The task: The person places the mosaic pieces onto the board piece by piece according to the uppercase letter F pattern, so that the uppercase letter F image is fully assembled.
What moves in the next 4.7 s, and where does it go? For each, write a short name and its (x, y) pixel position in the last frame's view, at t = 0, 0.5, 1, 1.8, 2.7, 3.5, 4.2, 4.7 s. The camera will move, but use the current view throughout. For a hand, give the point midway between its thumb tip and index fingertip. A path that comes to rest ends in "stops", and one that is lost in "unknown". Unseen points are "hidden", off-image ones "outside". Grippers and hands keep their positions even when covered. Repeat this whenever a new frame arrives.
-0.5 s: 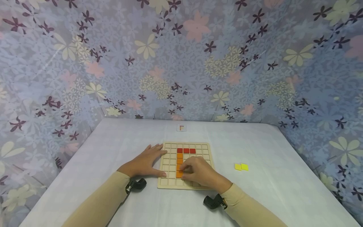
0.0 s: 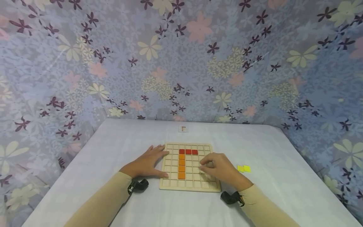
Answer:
yellow square tile: (240, 168) (240, 168) (241, 169) (219, 163) (189, 162) stops
right hand: (204, 165) (240, 162) (244, 168) (223, 163) (193, 161) (197, 157) (236, 155) (251, 166)

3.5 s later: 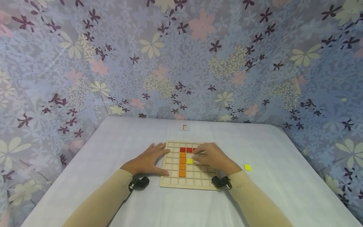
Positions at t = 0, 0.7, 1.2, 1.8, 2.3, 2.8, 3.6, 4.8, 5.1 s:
yellow square tile: (248, 167) (248, 167) (248, 167) (247, 167) (243, 165) (231, 159) (208, 157) (200, 161) (200, 160)
right hand: (198, 156) (237, 154) (252, 165) (253, 166) (248, 163) (236, 158) (213, 155) (205, 160) (205, 159)

